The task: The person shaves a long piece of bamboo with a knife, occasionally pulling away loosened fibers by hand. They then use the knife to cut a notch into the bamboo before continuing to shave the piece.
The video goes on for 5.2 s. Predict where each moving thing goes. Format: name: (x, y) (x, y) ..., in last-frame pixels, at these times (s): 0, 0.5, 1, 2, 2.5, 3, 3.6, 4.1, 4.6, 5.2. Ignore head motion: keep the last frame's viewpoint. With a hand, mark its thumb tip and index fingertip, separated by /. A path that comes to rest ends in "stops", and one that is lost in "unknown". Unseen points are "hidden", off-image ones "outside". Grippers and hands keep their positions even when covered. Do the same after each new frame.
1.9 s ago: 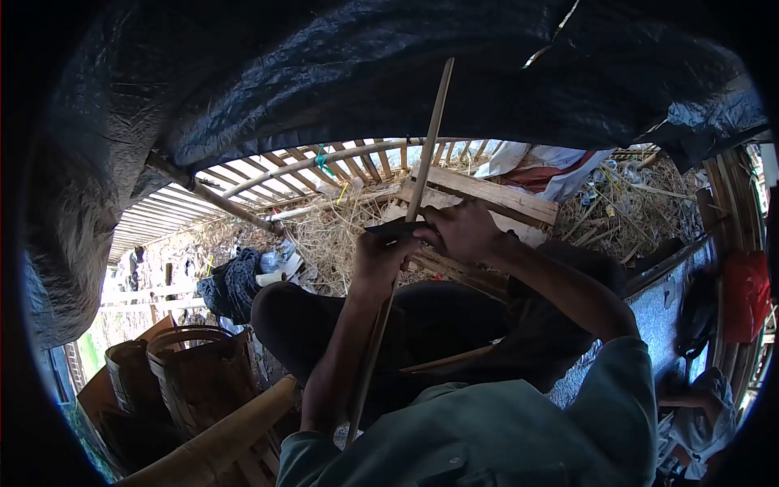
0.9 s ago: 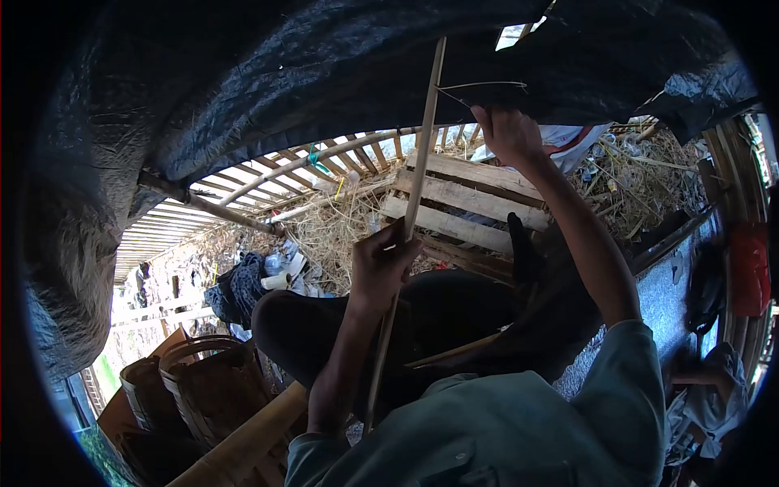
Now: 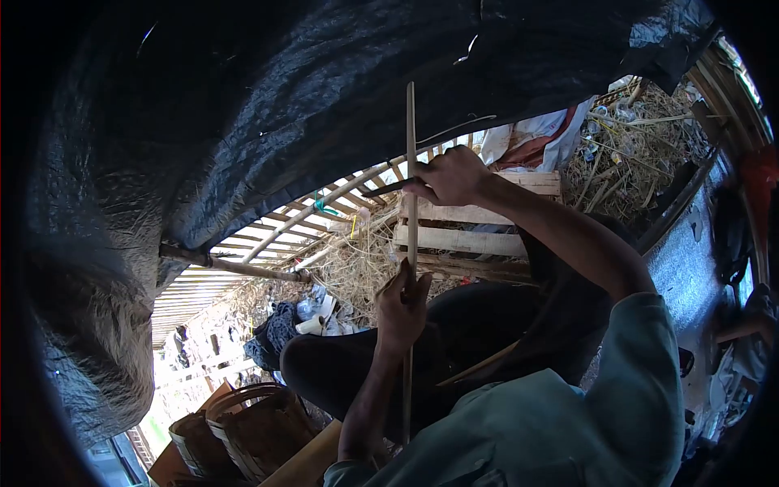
long bamboo strip: (411, 268) (426, 262) (442, 260) (436, 258) (406, 268) (403, 278) (408, 272) (401, 273) (423, 271) (396, 273)
knife: (403, 185) (445, 137) (453, 116) (470, 72) (410, 178) (415, 266) (404, 181) (407, 258) (417, 161) (402, 257)
left hand: (425, 277)/(412, 261) (440, 284)/(427, 262) (452, 285)/(439, 261) (444, 288)/(435, 267) (411, 275)/(410, 265) (408, 279)/(411, 274) (411, 270)/(415, 257) (403, 270)/(408, 269) (429, 270)/(428, 258) (401, 266)/(407, 271)
right hand: (409, 190)/(417, 169) (437, 148)/(446, 138) (447, 127)/(464, 120) (477, 76)/(494, 87) (415, 183)/(428, 174) (417, 273)/(429, 259) (410, 188)/(425, 185) (409, 264)/(424, 259) (424, 167)/(445, 173) (404, 263)/(420, 260)

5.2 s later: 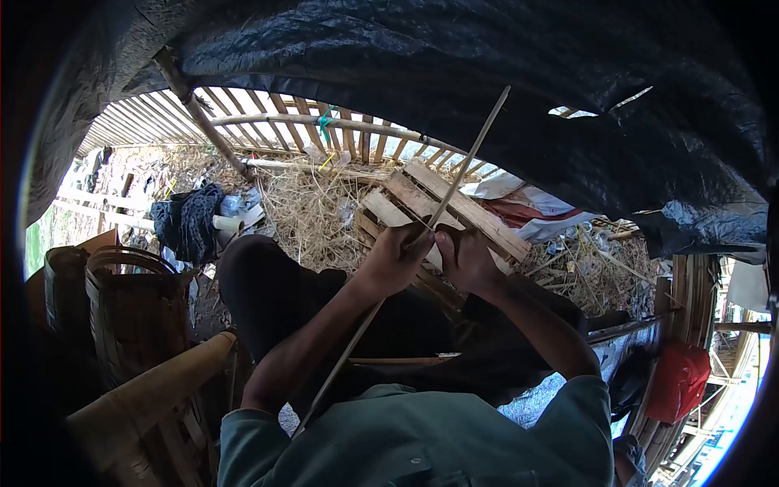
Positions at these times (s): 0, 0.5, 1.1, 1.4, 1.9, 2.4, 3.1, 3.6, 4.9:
long bamboo strip: (420, 241) (425, 234) (445, 235) (432, 229) (430, 222) (423, 229) (418, 229) (425, 230) (436, 238)
knife: (431, 230) (432, 230) (463, 173) (454, 192) (443, 198) (469, 159) (457, 181) (454, 183) (535, 125)
left hand: (433, 238)/(429, 246) (427, 236)/(425, 243) (450, 241)/(450, 225) (434, 229)/(433, 245) (440, 222)/(438, 234) (431, 232)/(421, 235) (418, 240)/(410, 236) (429, 241)/(416, 238) (441, 245)/(432, 251)
right hand: (434, 237)/(441, 243) (426, 236)/(435, 232) (468, 182)/(478, 194) (460, 202)/(467, 205) (447, 205)/(458, 209) (475, 167)/(485, 173) (461, 188)/(470, 190) (459, 190)/(468, 187) (542, 130)/(533, 140)

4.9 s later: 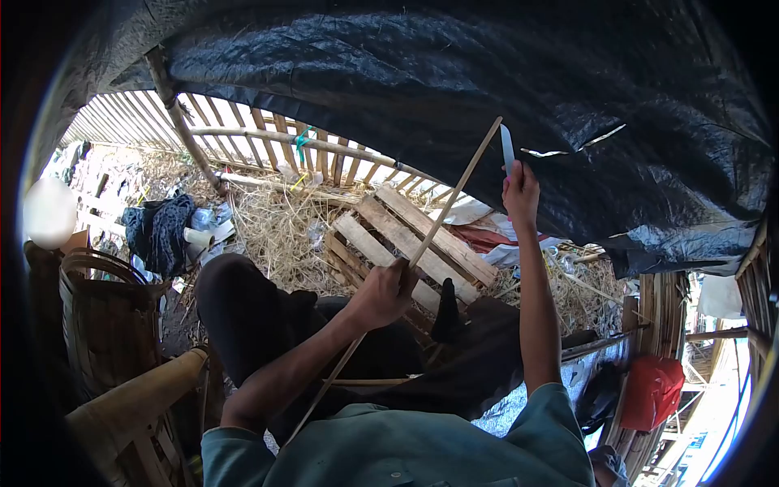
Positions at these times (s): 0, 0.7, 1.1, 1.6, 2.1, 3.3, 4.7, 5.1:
long bamboo strip: (411, 265) (415, 259) (412, 266) (426, 284) (398, 249) stops
knife: (509, 158) (488, 162) (502, 156) (522, 159) (428, 211) (457, 174) (431, 197) (428, 197)
left hand: (417, 271)/(408, 277) (415, 263)/(412, 281) (411, 286)/(406, 290) (426, 299)/(409, 319) (402, 250)/(396, 271) (398, 260)/(390, 267) (386, 245)/(401, 254) (389, 243)/(396, 263)
right hand: (515, 163)/(505, 173) (498, 170)/(499, 172) (506, 166)/(513, 173) (525, 166)/(531, 174) (442, 226)/(451, 218) (465, 180)/(463, 171) (445, 209)/(442, 191) (445, 206)/(442, 195)

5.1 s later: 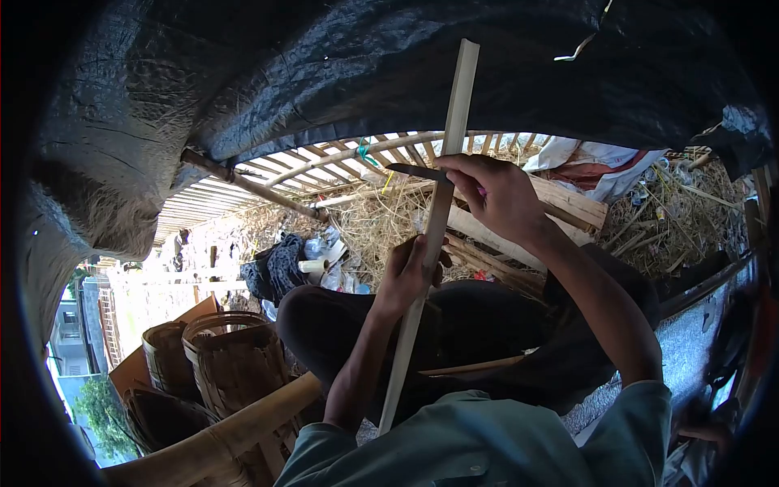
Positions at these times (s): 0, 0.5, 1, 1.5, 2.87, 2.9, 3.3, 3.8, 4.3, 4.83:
long bamboo strip: (433, 237) (444, 233) (441, 258) (449, 265) (453, 265) (453, 266) (454, 266) (453, 265) (442, 262) (370, 236)
knife: (431, 174) (434, 174) (469, 159) hidden hidden hidden hidden (435, 257) (446, 207) (429, 202)
left hand: (422, 233)/(444, 248) (449, 255)/(445, 253) (459, 262)/(445, 258) (463, 268)/(454, 260) (464, 264)/(457, 258) (464, 264)/(456, 258) (467, 263)/(459, 245) (464, 265)/(462, 255) (454, 257)/(454, 261) (383, 220)/(391, 227)
right hand: (454, 176)/(449, 164) (452, 175)/(447, 162) (462, 204)/(466, 163) (587, 398)/(572, 357) (573, 393)/(528, 381) (571, 400)/(527, 386) (523, 323)/(487, 299) (450, 255)/(457, 245) (471, 213)/(470, 202) (441, 222)/(439, 200)

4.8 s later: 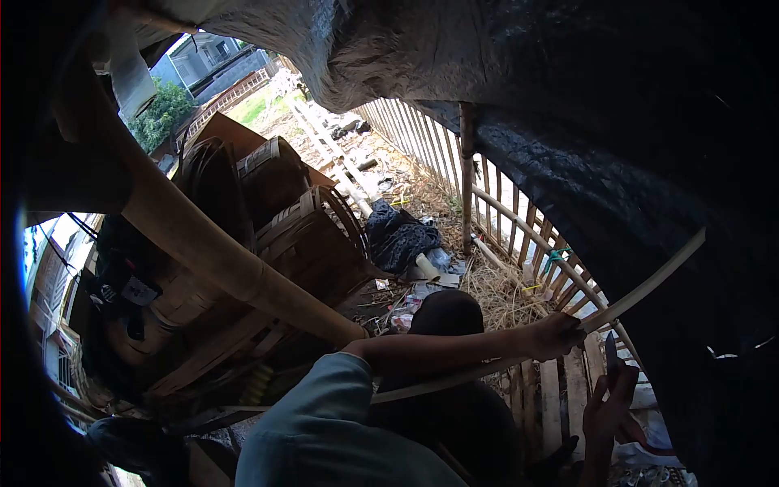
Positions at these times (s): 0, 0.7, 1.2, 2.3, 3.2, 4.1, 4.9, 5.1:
long bamboo strip: (562, 335) (582, 347) (586, 351) (582, 358) (573, 358) (575, 363) stops
knife: (612, 359) (591, 351) (576, 355) (578, 358) (612, 340) (567, 357) (591, 352) (579, 362)
left hand: (583, 338)/(574, 344) (581, 348)/(570, 361) (578, 356)/(567, 367) (573, 367)/(569, 372) (576, 366)/(562, 369) (564, 369)/(572, 377) (576, 373)/(572, 373) (573, 379)/(574, 380)
right hand: (607, 376)/(615, 363) (593, 368)/(601, 371) (577, 372)/(585, 375) (576, 365)/(590, 378) (608, 350)/(611, 368) (567, 367)/(579, 381) (593, 363)/(602, 375) (579, 371)/(590, 384)

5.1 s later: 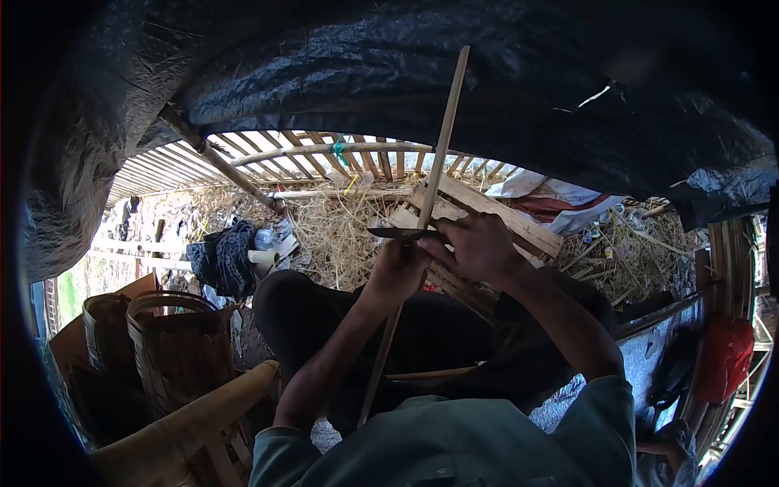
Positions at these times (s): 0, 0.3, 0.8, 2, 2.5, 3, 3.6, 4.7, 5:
long bamboo strip: (419, 239) (417, 234) (404, 229) (430, 239) (437, 252) (427, 241) (420, 236) (429, 228) (429, 228)
knife: (415, 235) (412, 236) (408, 208) (448, 190) (477, 137) (438, 194) (419, 251) (431, 217) (428, 220)
left hand: (428, 252)/(431, 250) (419, 257)/(420, 250) (412, 240)/(412, 233) (431, 266)/(424, 264) (435, 277)/(430, 275) (430, 260)/(423, 261) (422, 257)/(425, 243) (437, 232)/(442, 251) (438, 231)/(437, 219)
right hand: (423, 244)/(450, 240) (415, 247)/(447, 240) (410, 216)/(444, 210) (457, 200)/(476, 194) (485, 148)/(503, 161) (446, 205)/(464, 191) (426, 260)/(450, 244) (441, 225)/(462, 216) (439, 226)/(466, 218)

